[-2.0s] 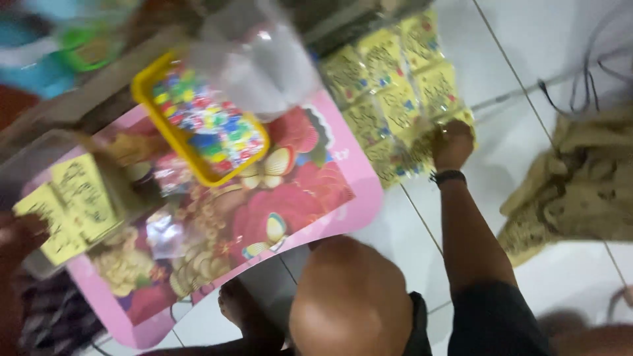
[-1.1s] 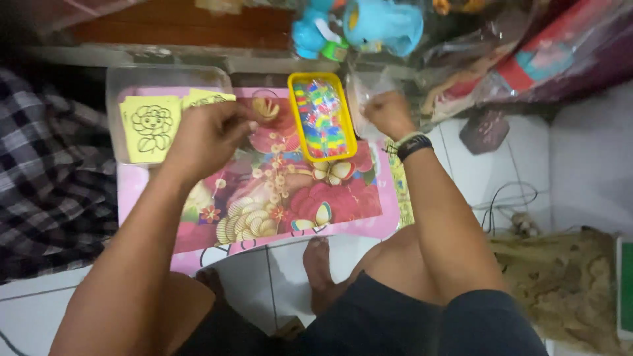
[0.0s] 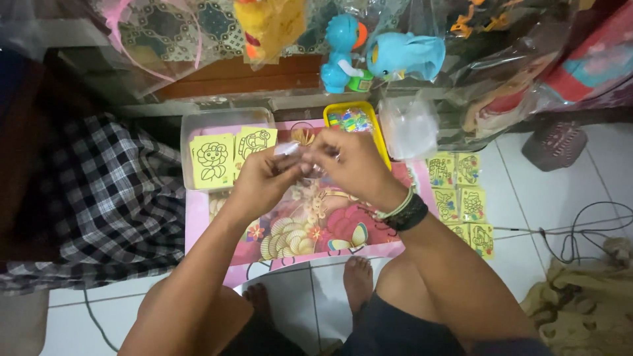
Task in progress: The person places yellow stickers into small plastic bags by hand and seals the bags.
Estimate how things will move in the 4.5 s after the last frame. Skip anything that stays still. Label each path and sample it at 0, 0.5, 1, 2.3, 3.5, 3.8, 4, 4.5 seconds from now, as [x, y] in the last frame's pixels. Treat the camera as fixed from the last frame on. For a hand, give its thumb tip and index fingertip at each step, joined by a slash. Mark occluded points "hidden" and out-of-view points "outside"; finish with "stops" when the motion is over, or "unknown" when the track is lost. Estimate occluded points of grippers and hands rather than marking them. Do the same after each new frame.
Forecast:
yellow car sticker: [254, 142] [254, 142] [254, 142] [303, 93] [316, 143] [301, 161] [291, 175] [291, 189]
small clear plastic bag: [301, 170] [302, 154] [295, 178] [232, 114] [297, 186] [296, 182] [291, 178] [293, 183]
left hand: [308, 173]/[312, 152] [303, 164]/[300, 161] [296, 163]/[296, 149] [232, 134]/[229, 128] [293, 172]/[296, 166] [295, 174]/[293, 171] [298, 173]/[296, 170] [297, 173]/[297, 155]
right hand: [314, 158]/[314, 160] [321, 134]/[321, 121] [305, 158]/[307, 152] [325, 91]/[328, 84] [334, 132]/[333, 121] [312, 148]/[309, 139] [301, 158]/[305, 152] [307, 163]/[310, 165]

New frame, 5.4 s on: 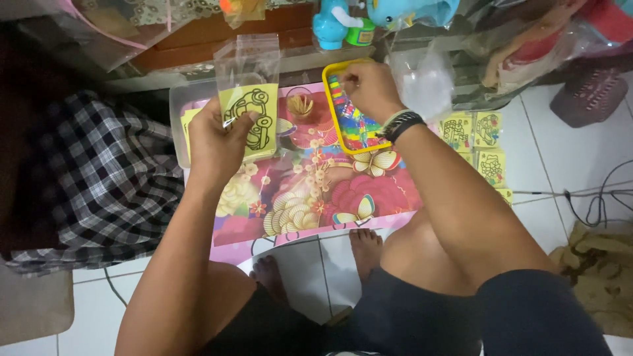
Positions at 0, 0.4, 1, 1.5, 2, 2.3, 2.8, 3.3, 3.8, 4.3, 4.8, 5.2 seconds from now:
yellow car sticker: [248, 119] [246, 119] [242, 120] [259, 116] [276, 124] [276, 130] [264, 125] [259, 127] [251, 126] [254, 125] [268, 134] [281, 139]
small clear plastic bag: [247, 97] [245, 99] [241, 100] [263, 99] [284, 118] [281, 124] [263, 112] [257, 112] [250, 112] [255, 108] [272, 126] [286, 129]
wooden toothpick: hidden hidden hidden [342, 60] [321, 91] hidden hidden hidden hidden hidden hidden hidden
small multicolored packet: hidden hidden hidden hidden hidden hidden hidden hidden [349, 78] [358, 70] [303, 122] [312, 99]
left hand: [252, 118]/[248, 108] [248, 119]/[245, 107] [246, 119]/[242, 110] [264, 117]/[258, 106] [284, 129]/[276, 117] [285, 133]/[280, 122] [268, 127]/[264, 116] [268, 129]/[261, 117] [261, 129]/[255, 118] [258, 127]/[253, 115] [274, 141]/[270, 127] [287, 143]/[282, 133]
right hand: [344, 84]/[345, 83] [296, 95]/[310, 86] [297, 98]/[303, 94] [360, 44]/[357, 48] [318, 89]/[322, 91] [302, 108]/[304, 109] [359, 85]/[359, 86] [356, 104]/[352, 77] [356, 86]/[348, 86] [361, 70]/[366, 60] [297, 125]/[308, 122] [319, 87]/[322, 88]

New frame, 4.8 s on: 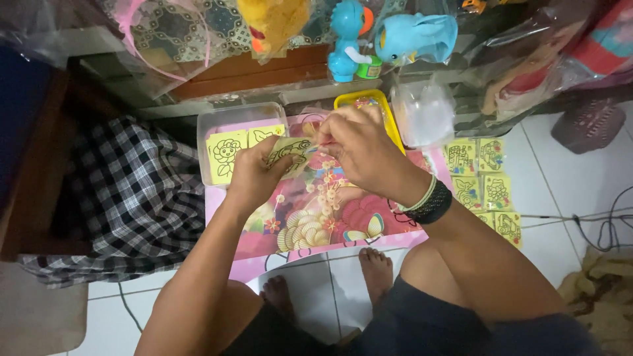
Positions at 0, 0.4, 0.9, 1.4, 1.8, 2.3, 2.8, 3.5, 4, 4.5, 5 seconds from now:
yellow car sticker: [289, 155] [303, 159] [309, 165] [305, 166] [306, 167] [313, 172] [307, 177] [299, 162] [300, 157] [286, 154] [291, 153]
small clear plastic bag: [294, 148] [309, 150] [313, 157] [306, 161] [307, 164] [313, 170] [307, 173] [299, 158] [300, 150] [281, 135] [291, 150]
small multicolored packet: [322, 144] [334, 123] [322, 136] [311, 146] [308, 158] [312, 158] [308, 167] [309, 174] [310, 171] [298, 166] [299, 162]
left hand: [294, 162]/[291, 149] [305, 164]/[301, 155] [312, 172]/[309, 162] [307, 172]/[306, 157] [308, 173]/[307, 156] [305, 163]/[311, 155] [286, 154]/[302, 154] [270, 137]/[290, 133] [291, 147]/[281, 118] [278, 142]/[273, 118] [283, 145]/[282, 129]
right hand: [317, 146]/[326, 144] [337, 114]/[340, 115] [320, 132]/[320, 132] [311, 144]/[311, 138] [311, 143]/[308, 143] [310, 142]/[314, 143] [307, 146]/[308, 149] [318, 136]/[313, 132] [323, 120]/[319, 125] [312, 138]/[304, 108] [318, 139]/[313, 127]

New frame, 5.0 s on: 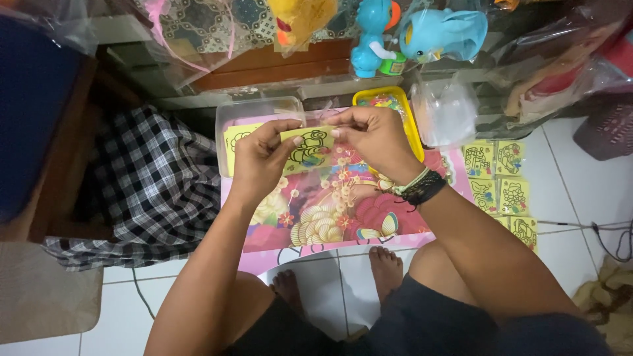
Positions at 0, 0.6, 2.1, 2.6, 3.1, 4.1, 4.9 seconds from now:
yellow car sticker: [308, 148] [316, 143] [487, 198] [502, 183] [525, 194] stops
small clear plastic bag: [308, 145] [316, 143] [487, 198] [502, 183] [525, 194] stops
small multicolored packet: [315, 158] [327, 151] [493, 211] [507, 194] [537, 205] stops
small clear plastic bag: hidden hidden hidden hidden hidden [446, 122] [374, 179]
right hand: [334, 136]/[330, 123] [339, 117]/[340, 119] [539, 226]/[541, 221] [523, 183]/[523, 178] [510, 232]/[511, 229] [450, 131]/[446, 131] [395, 170]/[389, 177]

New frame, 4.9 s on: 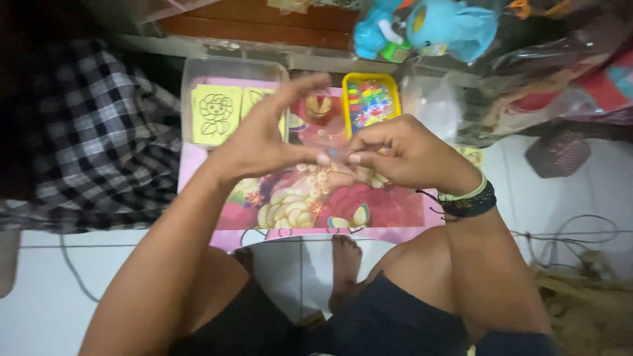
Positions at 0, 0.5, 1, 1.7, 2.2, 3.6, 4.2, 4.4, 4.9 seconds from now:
yellow fish sticker: [261, 101] [261, 101] [261, 101] [260, 120] [261, 115] [323, 132] [308, 148] [321, 134] [294, 122]
small clear plastic bag: [338, 163] [307, 146] [290, 150] [194, 98] [211, 78] [310, 154] [306, 149] [322, 124] [300, 108]
left hand: [324, 165]/[322, 80] [306, 143]/[308, 139] [287, 134]/[282, 132] [192, 79]/[185, 79] [204, 81]/[199, 85] [306, 143]/[299, 143] [312, 143]/[306, 140] [311, 151]/[312, 140] [293, 138]/[286, 135]
right hand: [363, 156]/[355, 163] [324, 109]/[319, 109] [304, 126]/[303, 106] [272, 128]/[267, 86] [285, 106]/[285, 97] [356, 114]/[349, 118] [323, 139]/[328, 132] [354, 107]/[351, 106] [371, 126]/[372, 115]

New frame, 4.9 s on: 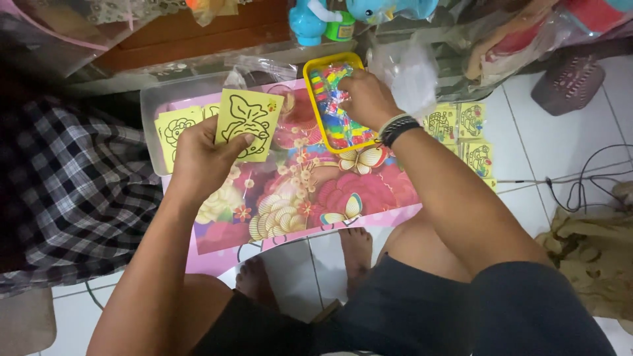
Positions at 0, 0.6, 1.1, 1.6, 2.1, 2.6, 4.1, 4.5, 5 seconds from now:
yellow fish sticker: [247, 125] [249, 119] [247, 120] [265, 131] [268, 134] [267, 137] [207, 113] [202, 115] [200, 114]
small clear plastic bag: [252, 108] [254, 103] [252, 104] [269, 121] [273, 125] [273, 127] [202, 86] [196, 90] [196, 90]
small multicolored packet: hidden [348, 81] [336, 77] [305, 86] [298, 109] [289, 127] [229, 97] [225, 98] [222, 96]
left hand: [253, 141]/[244, 140] [255, 136]/[248, 132] [250, 136]/[243, 130] [259, 147]/[253, 142] [261, 152]/[259, 142] [268, 152]/[264, 146] [211, 113]/[209, 115] [204, 113]/[203, 117] [202, 114]/[202, 115]
right hand: [345, 106]/[344, 93] [357, 76]/[359, 76] [347, 80]/[343, 78] [309, 83]/[303, 77] [308, 102]/[301, 106] [296, 120]/[292, 120] [278, 111]/[278, 110] [280, 112]/[277, 103] [276, 102]/[274, 104]

